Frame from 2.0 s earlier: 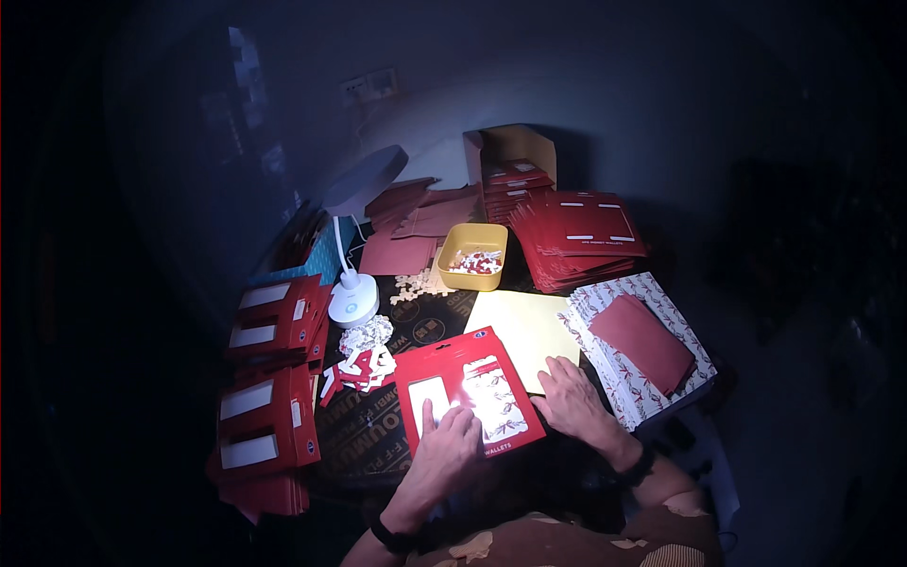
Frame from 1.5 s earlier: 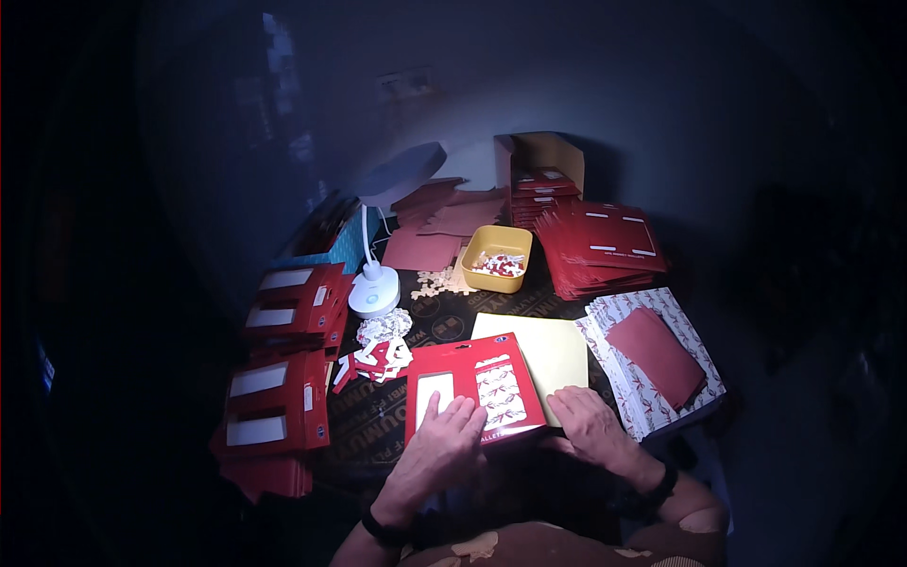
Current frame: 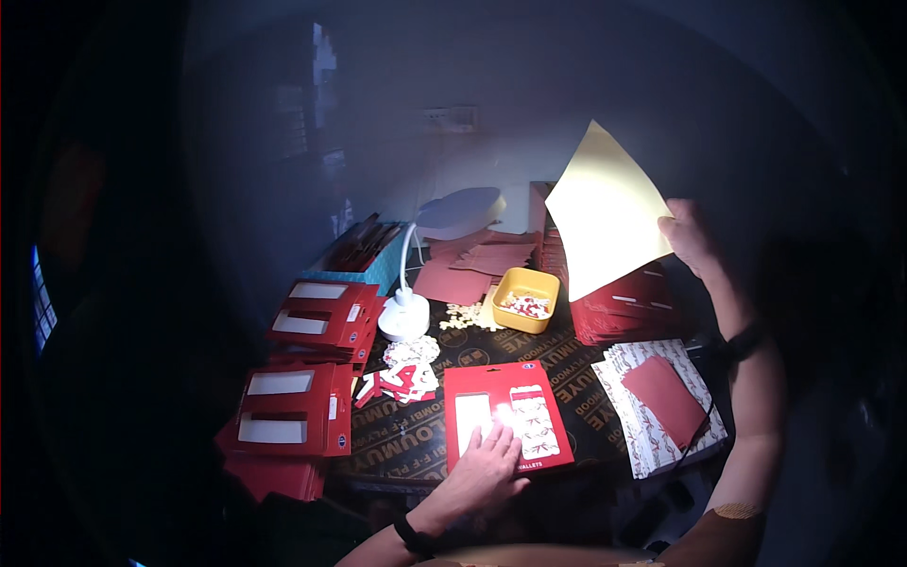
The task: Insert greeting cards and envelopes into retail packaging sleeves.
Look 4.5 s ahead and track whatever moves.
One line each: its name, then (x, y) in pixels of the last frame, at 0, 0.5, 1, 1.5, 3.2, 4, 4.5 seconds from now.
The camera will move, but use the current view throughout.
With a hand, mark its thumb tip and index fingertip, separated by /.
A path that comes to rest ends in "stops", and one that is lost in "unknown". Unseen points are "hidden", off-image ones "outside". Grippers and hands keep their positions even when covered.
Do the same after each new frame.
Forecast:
pale yellow sheet: (605, 210) (548, 166) (520, 193) (526, 219) (505, 239) (484, 232) (484, 232)
right hand: (663, 222)/(654, 222) (568, 183)/(568, 178) (542, 224)/(545, 218) (537, 247)/(541, 245) (492, 248)/(503, 233) (581, 208)/(578, 203) (668, 277)/(662, 279)

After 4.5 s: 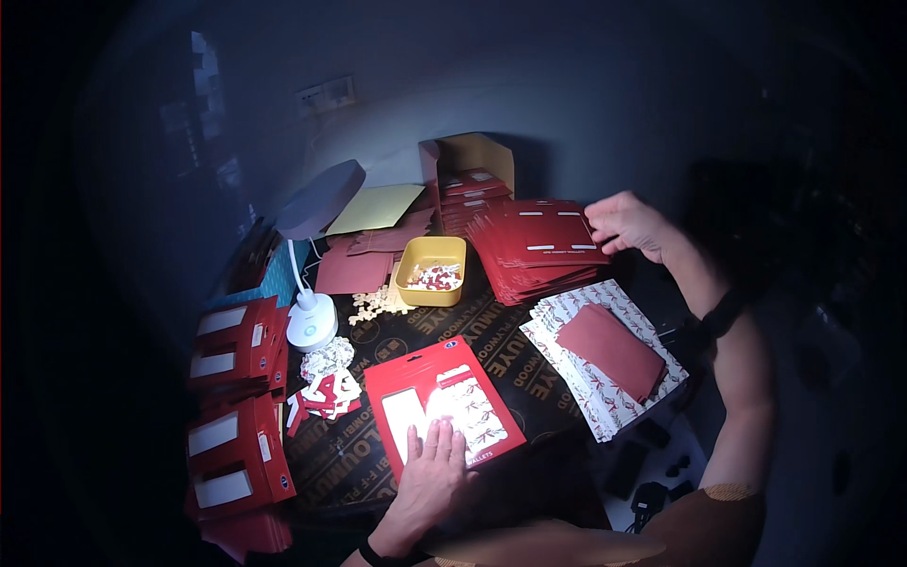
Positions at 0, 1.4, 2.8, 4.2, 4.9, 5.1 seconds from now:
bunch of red window sleeves: (235, 456) (235, 456) (234, 457) (236, 356) (226, 345) (226, 345)
left hand: (470, 475)/(454, 434) (467, 480)/(452, 434) (294, 488)/(258, 478) (286, 375)/(260, 356) (280, 378)/(275, 370) (289, 394)/(278, 383)
right hand: (588, 219)/(582, 221) (585, 263)/(599, 254) (477, 435)/(467, 420) (482, 428)/(466, 427) (486, 437)/(469, 435) (480, 440)/(463, 439)

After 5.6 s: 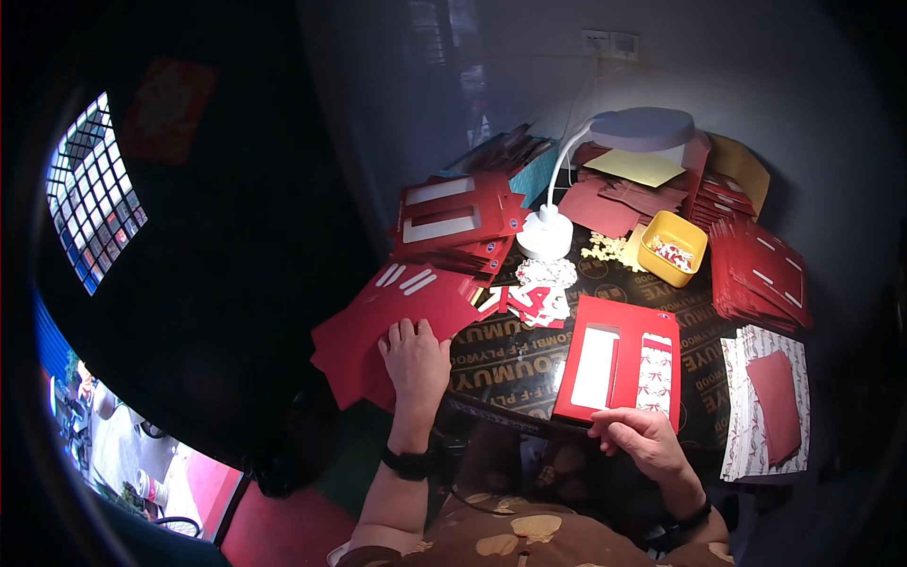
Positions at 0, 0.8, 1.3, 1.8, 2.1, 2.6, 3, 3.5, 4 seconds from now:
white card with thumb notch: hidden (559, 338) (592, 381) (601, 387) (609, 383) (668, 363) (652, 370) (665, 358) (665, 358)
red-backed white card: (385, 326) hidden hidden hidden (556, 311) (527, 334) (504, 313) (509, 306) (435, 292)
left hand: (443, 342)/(419, 324) (479, 360)/(480, 346) (535, 337)/(547, 341) (560, 352)/(571, 352) (533, 337)/(552, 338) (466, 318)/(478, 312) (439, 315)/(451, 313) (435, 322)/(440, 315) (390, 329)/(368, 310)
right hand: (612, 427)/(595, 418) (664, 390)/(655, 345) (651, 388)/(642, 392) (656, 385)/(648, 386) (670, 381)/(661, 389) (727, 368)/(716, 371) (708, 372)/(723, 351) (613, 421)/(620, 392) (569, 420)/(573, 401)

